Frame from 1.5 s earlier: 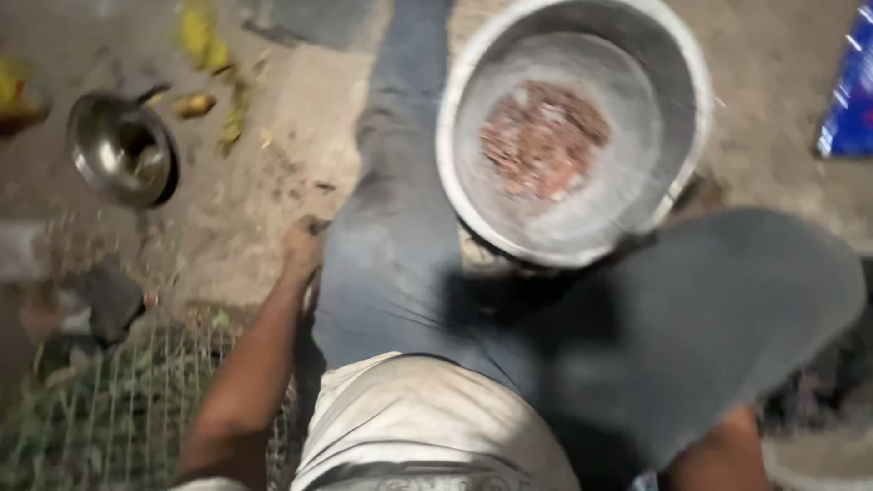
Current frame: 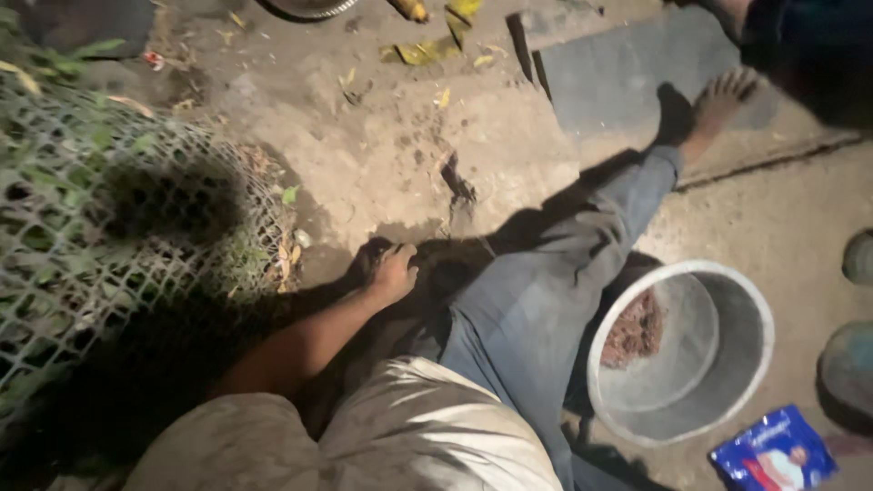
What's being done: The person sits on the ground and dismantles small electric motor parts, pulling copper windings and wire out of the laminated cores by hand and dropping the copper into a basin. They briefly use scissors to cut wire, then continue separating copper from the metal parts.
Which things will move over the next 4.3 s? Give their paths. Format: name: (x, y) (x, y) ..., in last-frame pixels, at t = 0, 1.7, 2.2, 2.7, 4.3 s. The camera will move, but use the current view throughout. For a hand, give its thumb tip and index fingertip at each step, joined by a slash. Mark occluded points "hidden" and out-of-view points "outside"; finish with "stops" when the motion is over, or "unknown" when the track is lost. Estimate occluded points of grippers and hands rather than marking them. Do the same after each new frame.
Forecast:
tangled bundle of dark copper wire: hidden outside outside (838, 466) (852, 454)
left hand: (426, 259)/(424, 240) outside unknown

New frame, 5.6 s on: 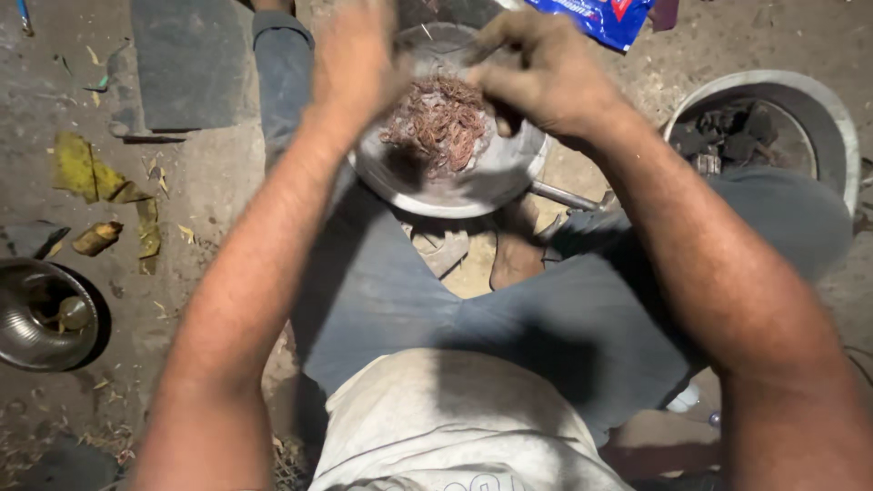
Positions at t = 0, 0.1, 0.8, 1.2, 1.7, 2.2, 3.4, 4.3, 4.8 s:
tangled bundle of dark copper wire: hidden hidden hidden (484, 69) (482, 50) (346, 47) (319, 61) (287, 87) (274, 98)
left hand: (412, 47)/outside (393, 35)/(384, 2) (437, 149)/(428, 136) (465, 64)/(442, 70) (543, 84)/(514, 7) outside (412, 74)/(385, 41) (396, 107)/(388, 77) (321, 37)/(344, 33)
right hand: (476, 81)/(479, 64) (478, 102)/(471, 62) (477, 113)/(466, 96) (496, 27)/(473, 43) (526, 40)/outside (385, 104)/(386, 135) (382, 27)/(389, 63) (342, 65)/outside outside

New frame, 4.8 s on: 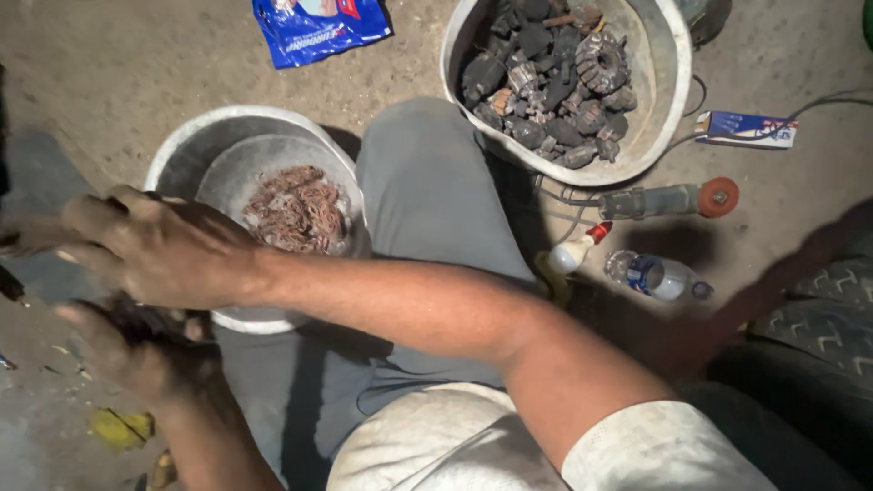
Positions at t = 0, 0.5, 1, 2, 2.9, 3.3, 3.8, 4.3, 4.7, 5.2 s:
tangled bundle of dark copper wire: (143, 322) (238, 214) (285, 223) stops
round toothed stator with copper windings: hidden hidden hidden hidden (257, 303) (271, 279) (260, 319) (181, 359) (159, 371) (169, 373)
left hand: (82, 303)/(119, 262) (133, 236)/(152, 246) (159, 410)/(160, 412) (296, 385)/(302, 381) (227, 330)/(190, 296) (250, 300)/(227, 265) (252, 328)/(236, 309) (165, 365)/(183, 355) (137, 374)/(161, 368) (147, 378)/(162, 365)
right hand: (70, 253)/(14, 228) (197, 190)/(197, 186) (266, 139)/(259, 115) (366, 181)/(362, 161) (278, 275)/(268, 263) (295, 242)/(281, 240) (266, 282)/(256, 275) (470, 165)/(469, 171) (476, 221)/(480, 223) (464, 248)/(464, 227)

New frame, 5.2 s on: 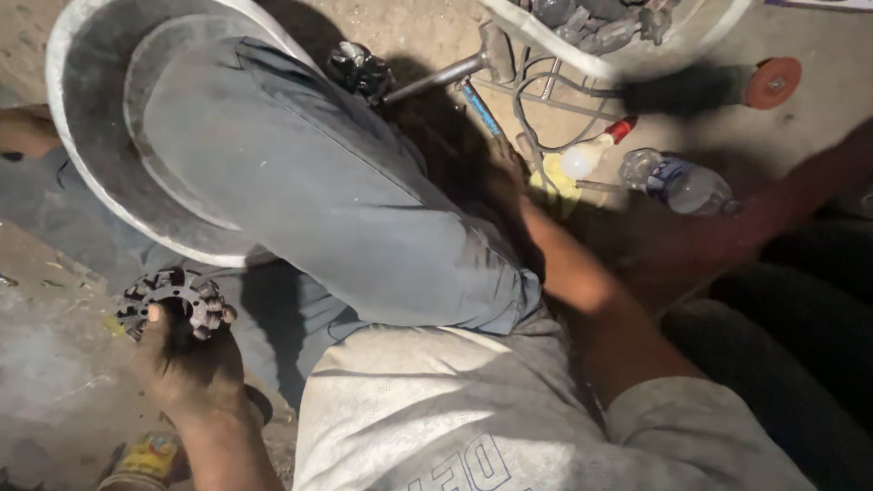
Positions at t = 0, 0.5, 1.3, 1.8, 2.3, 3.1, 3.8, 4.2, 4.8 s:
round toothed stator with copper windings: (172, 307) (185, 296) (233, 252) (236, 258) (245, 247) (246, 244) (240, 242) stops
orange-handled scissors: hidden hidden outside (319, 151) (306, 151) (319, 134) (305, 122) (330, 99) (327, 115)
left hand: (151, 314)/(162, 299) (166, 304)/(174, 287) (222, 246)/(206, 230) (227, 248)/(208, 231) (239, 242)/(226, 226) (207, 238)/(210, 218) (256, 232)/(223, 225) (242, 235)/(234, 221) (235, 229)/(228, 221)
right hand: (469, 151)/(468, 125) (499, 171)/(504, 160) outside (278, 174)/(273, 180) (269, 169)/(273, 183) (297, 130)/(283, 135) (262, 154)/(264, 135) (292, 111)/(292, 107) (287, 119)/(284, 130)

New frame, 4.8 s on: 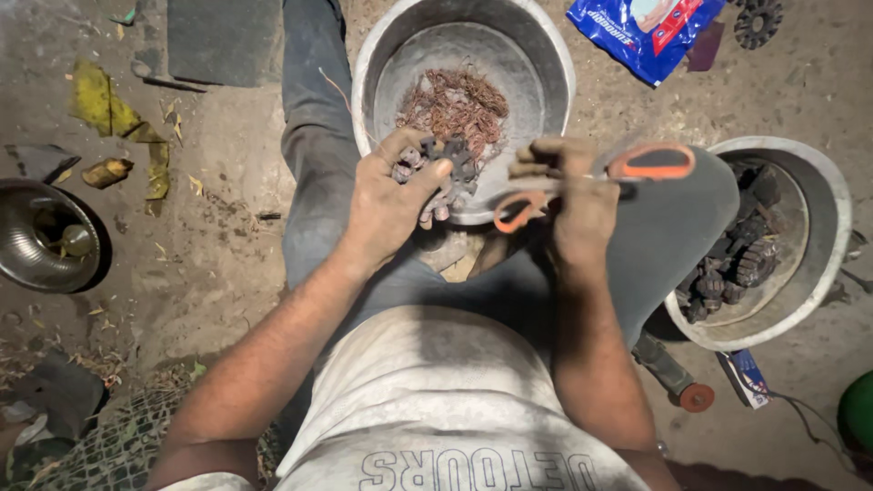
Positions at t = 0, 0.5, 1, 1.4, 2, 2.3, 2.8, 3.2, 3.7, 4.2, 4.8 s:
round toothed stator with copper windings: (435, 173) (442, 178) (440, 208) (439, 209) (435, 204) (441, 204) (454, 189) (433, 210) (410, 184) (430, 183) (449, 193)
orange-handled scissors: (580, 181) (561, 204) (535, 191) (535, 193) (536, 188) (541, 206) (555, 195) (565, 191) (563, 165) (775, 249) hidden
left hand: (449, 167)/(441, 156) (453, 180)/(446, 163) (434, 184)/(446, 162) (437, 187)/(449, 169) (447, 193)/(443, 182) (450, 186)/(449, 178) (463, 186)/(457, 168) (441, 184)/(433, 177) (415, 183)/(404, 158) (436, 184)/(428, 153) (458, 196)/(446, 174)
right hand: (561, 159)/(537, 157) (526, 184)/(513, 183) (500, 197)/(487, 183) (489, 214)/(480, 202) (483, 209)/(486, 206) (486, 213)/(495, 206) (503, 209)/(512, 208) (523, 191)/(529, 195) (505, 169)/(510, 167) (746, 238)/(738, 238) (611, 213)/(629, 197)

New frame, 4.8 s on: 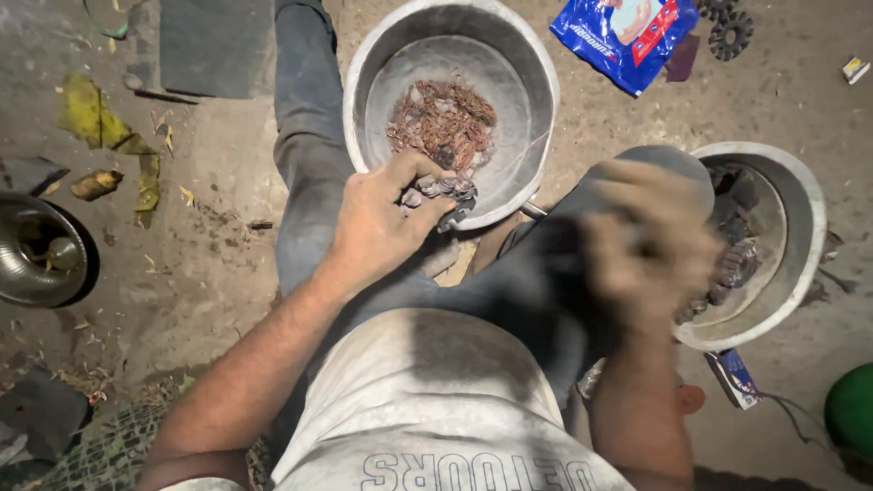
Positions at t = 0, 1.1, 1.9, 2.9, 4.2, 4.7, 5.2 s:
round toothed stator with copper windings: (439, 196) (449, 188) (443, 203) (443, 216) (446, 207) (451, 208) (456, 210)
left hand: (448, 200)/(436, 178) (439, 175)/(438, 168) (448, 201)/(455, 201) (444, 229)/(444, 162) (439, 218)/(449, 159) (457, 256)/(488, 188) (456, 236)/(464, 187)
right hand: (595, 214)/(612, 197) (547, 174)/(560, 153) (494, 212)/(474, 203) (496, 218)/(493, 195) (481, 211)/(477, 202) (473, 208)/(480, 206) (481, 201)/(478, 197)

